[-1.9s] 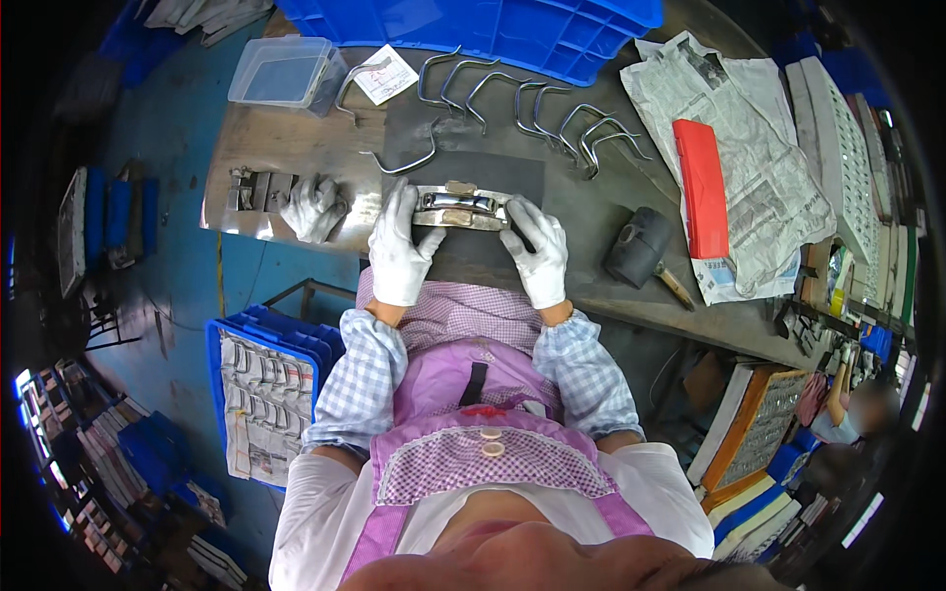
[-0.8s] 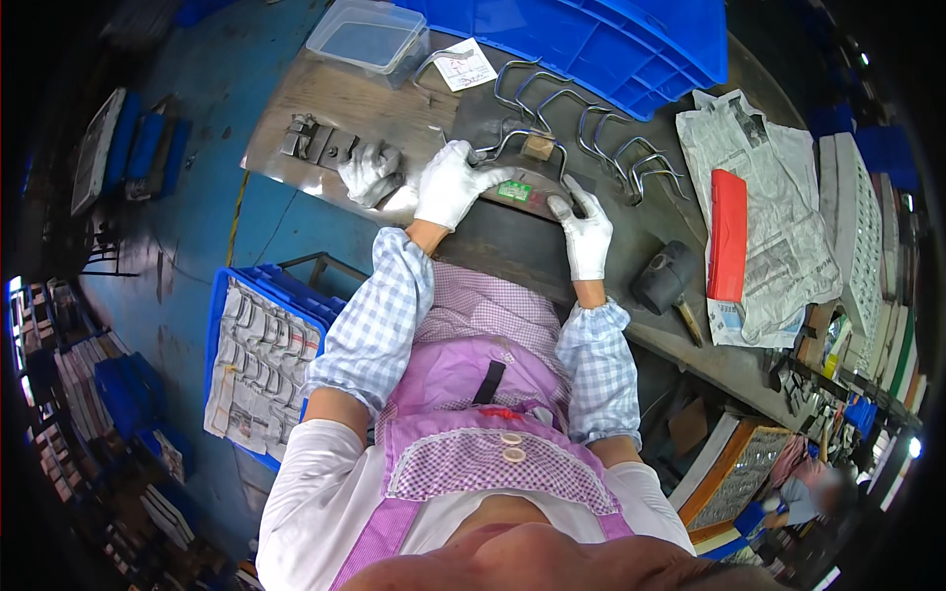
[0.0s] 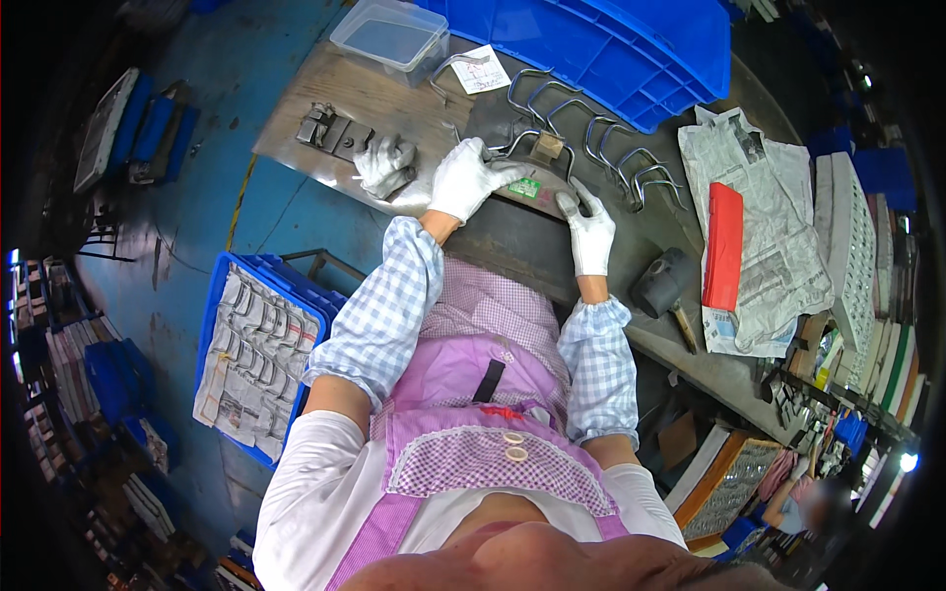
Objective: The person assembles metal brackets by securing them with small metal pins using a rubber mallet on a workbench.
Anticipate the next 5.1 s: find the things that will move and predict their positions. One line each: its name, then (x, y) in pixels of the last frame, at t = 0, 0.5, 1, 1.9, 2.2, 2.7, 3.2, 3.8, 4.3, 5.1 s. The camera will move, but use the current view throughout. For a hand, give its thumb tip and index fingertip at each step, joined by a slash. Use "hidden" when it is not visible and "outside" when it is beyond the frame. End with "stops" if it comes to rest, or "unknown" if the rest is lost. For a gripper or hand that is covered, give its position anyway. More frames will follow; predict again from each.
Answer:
black rubber mallet: (665, 287) (665, 287) (665, 287) (555, 146) (528, 132) (580, 158) (666, 256) (678, 266) stops
curved metal jig block: (529, 185) (522, 210) stops
bent chrome handle: (540, 133) (524, 196) stops
left hand: (527, 175)/(483, 163) (507, 220)/(481, 184) (501, 229)/(485, 182) (511, 230)/(491, 182) (511, 228)/(490, 179) (509, 234)/(490, 186) (495, 220)/(482, 181) (485, 216)/(457, 170) (498, 216)/(469, 170) (496, 215)/(470, 173)
right hand: (558, 197)/(573, 181) (544, 234)/(568, 208) (557, 242)/(579, 212) (541, 208)/(569, 199) (520, 191)/(555, 180) (575, 213)/(601, 202) (669, 290)/(686, 276) (525, 240)/(551, 206) stops

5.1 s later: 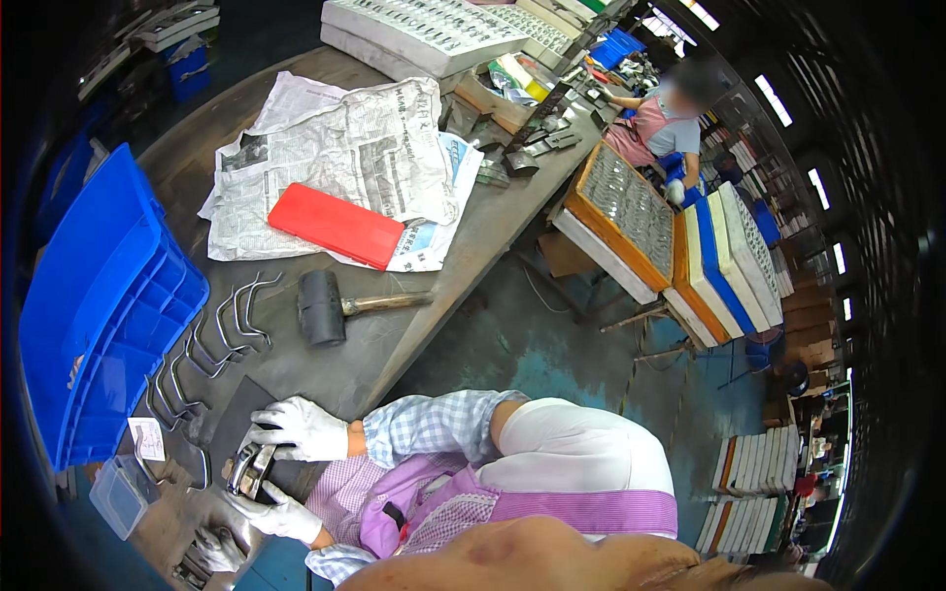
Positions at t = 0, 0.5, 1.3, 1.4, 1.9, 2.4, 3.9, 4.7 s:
bent chrome handle: (242, 462) (242, 462) (242, 462) (242, 462) (242, 462) (242, 462) (242, 462) (199, 445)
left hand: (259, 480)/(224, 488) (256, 482)/(223, 491) (258, 482)/(223, 490) (258, 482)/(223, 491) (258, 483)/(225, 494) (258, 482)/(224, 493) (257, 483)/(226, 491) (238, 457)/(220, 470)

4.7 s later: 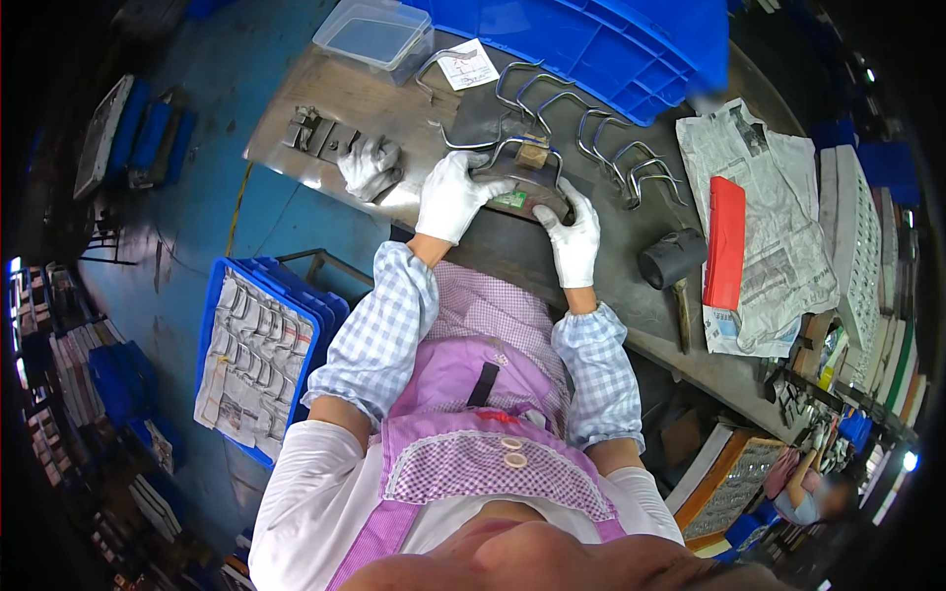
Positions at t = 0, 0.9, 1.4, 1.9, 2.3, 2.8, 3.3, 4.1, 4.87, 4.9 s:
curved metal jig block: (517, 192) (507, 209) (512, 206) (512, 206) (512, 206) (512, 206) (512, 206) (512, 211) (522, 196) (522, 199)
bent chrome handle: (528, 142) (522, 196) (439, 96) (480, 126) (461, 122) (444, 136) stops
bent chrome handle: (469, 146) (469, 146) (469, 146) (469, 146) (469, 146) (470, 134) (489, 253) (516, 200) (529, 147) (531, 150)
left hand: (510, 186)/(478, 162) (502, 211)/(499, 169) (446, 109)/(428, 100) (481, 141)/(465, 134) (469, 147)/(449, 139) (473, 156)/(460, 144) (485, 266)/(482, 246) (494, 232)/(472, 184) (506, 194)/(477, 171) (504, 199)/(476, 173)
right hand: (532, 211)/(561, 183) (537, 215)/(539, 191) (548, 218)/(553, 200) (569, 218)/(568, 203) (563, 219)/(563, 203) (570, 217)/(570, 201) (522, 263)/(514, 243) (546, 237)/(561, 208) (537, 213)/(566, 186) (537, 218)/(565, 189)

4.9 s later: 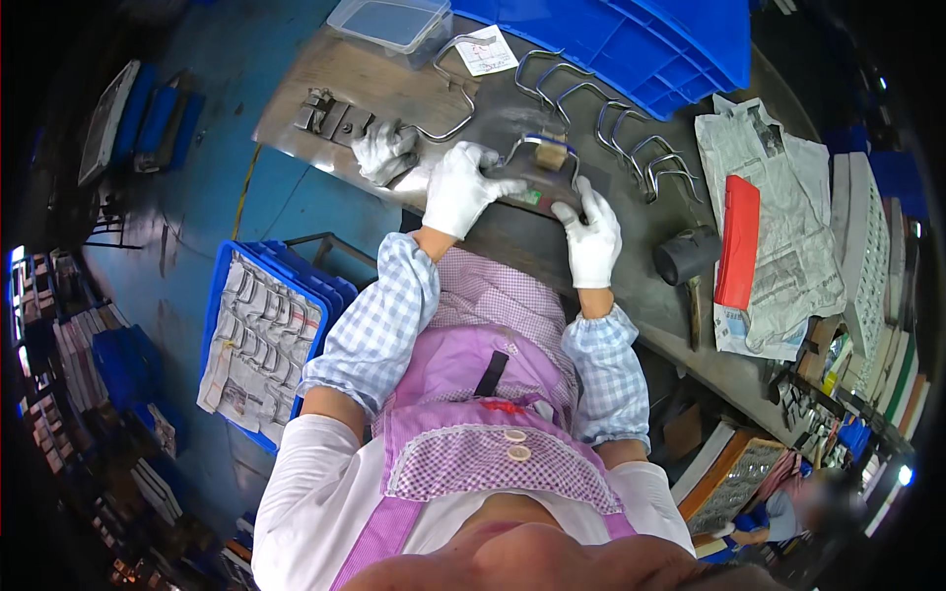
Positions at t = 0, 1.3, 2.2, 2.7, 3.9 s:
black rubber mallet: (687, 259) (687, 259) (657, 217) (677, 276) (679, 270)
curved metal jig block: (535, 189) (522, 198) stops
bent chrome handle: (545, 140) (473, 132) stops
bent chrome handle: (445, 47) (449, 47) (530, 248) (533, 233) (524, 192)
left hand: (517, 189)/(489, 162) (446, 55)/(443, 53) (513, 255)/(507, 243) (535, 253)/(509, 242) (497, 212)/(478, 171)
right hand: (549, 209)/(578, 181) (579, 225)/(580, 210) (634, 256)/(625, 254) (691, 312)/(698, 295) (542, 231)/(565, 201)

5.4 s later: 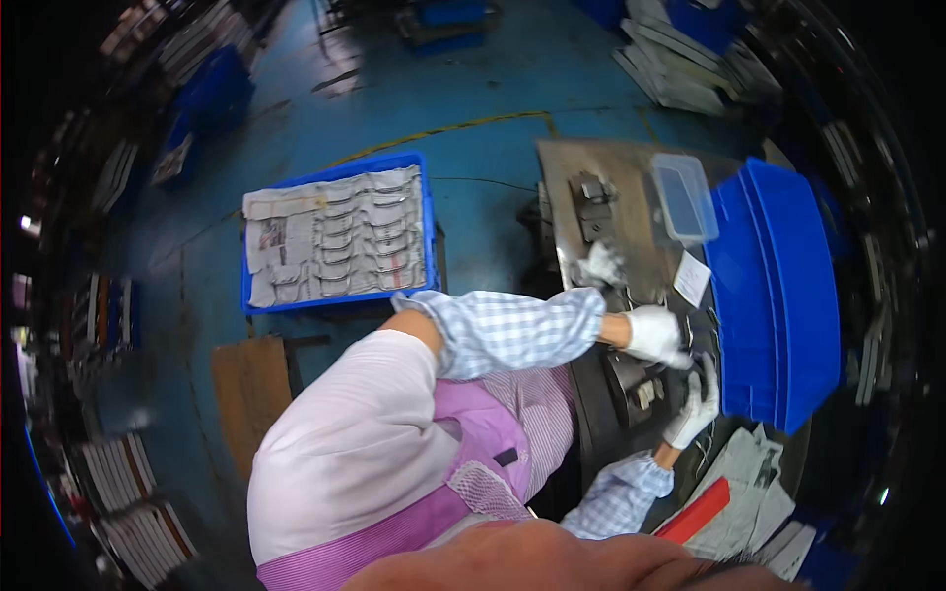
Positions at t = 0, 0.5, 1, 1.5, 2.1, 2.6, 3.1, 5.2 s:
bent chrome handle: hidden hidden (578, 240) (288, 269) (275, 273) (275, 273) hidden hidden
bent chrome handle: hidden hidden (593, 243) (290, 260) (275, 260) (275, 260) hidden hidden
bent chrome handle: (695, 359) (671, 312) (668, 309) (678, 288) (499, 255) (304, 244) (297, 236) hidden
left hand: (682, 368)/(663, 351) (650, 312)/(654, 303) (603, 273)/(608, 255) (294, 274)/(291, 265) (335, 258)/(337, 242) (321, 250)/(324, 246) (311, 240)/(312, 231) (589, 385)/(591, 373)
right hand: (690, 374)/(702, 356) (661, 331)/(656, 311) (666, 331)/(658, 309) (681, 313)/(683, 300) (522, 276)/(517, 258) (484, 266)/(471, 241) (539, 350)/(539, 329) (648, 463)/(643, 468)

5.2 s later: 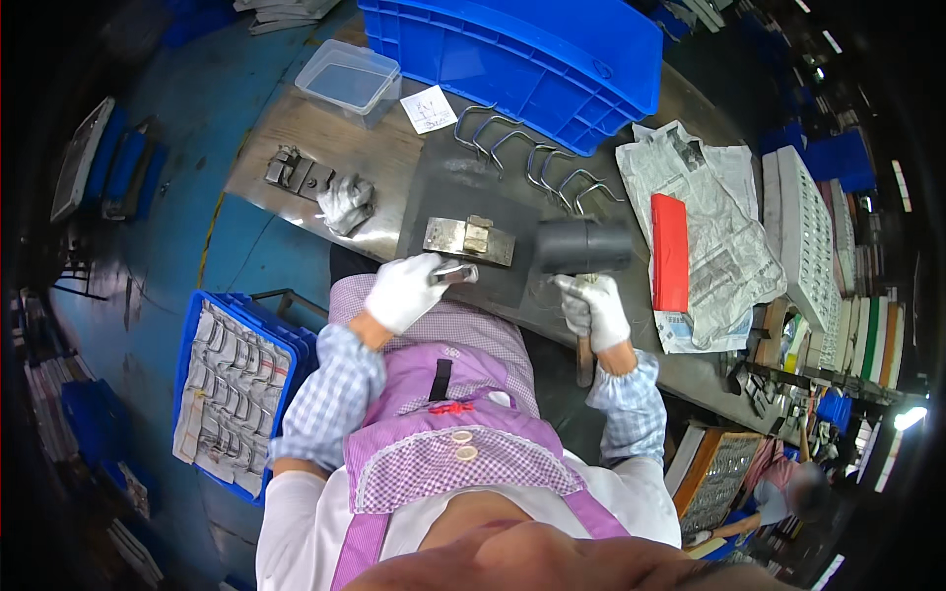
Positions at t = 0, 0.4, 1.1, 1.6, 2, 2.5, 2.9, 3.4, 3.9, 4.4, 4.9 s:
black rubber mallet: (582, 250) (569, 333) (619, 295) (619, 295) (619, 295) (619, 295) (619, 295) (619, 295) (612, 283) (561, 325) (607, 282)
bent chrome handle: (455, 273) (458, 273) (470, 231) (470, 235) (482, 179) (469, 235) (476, 182) (438, 166) (403, 153) stops
bent chrome handle: (461, 120) (461, 120) (461, 120) (461, 120) (461, 120) (461, 120) (461, 120) (456, 110) (420, 272) (461, 289) (479, 306)
left hand: (445, 281)/(436, 273) (447, 279)/(436, 274) (449, 263)/(433, 220) (450, 262)/(430, 220) (456, 227)/(437, 202) (448, 263)/(432, 229) (469, 187)/(457, 175) (444, 122)/(438, 116) (419, 281)/(418, 263) (464, 292)/(452, 286) (468, 302)/(462, 294)
right hand: (562, 281)/(562, 288) (561, 324)/(564, 297) (492, 257)/(494, 235) (489, 274)/(505, 244) (489, 242)/(509, 216) (491, 268)/(510, 237) (533, 234)/(538, 207) (620, 314)/(631, 309) (605, 304)/(615, 298) (569, 338)/(575, 325) (500, 311)/(503, 283)

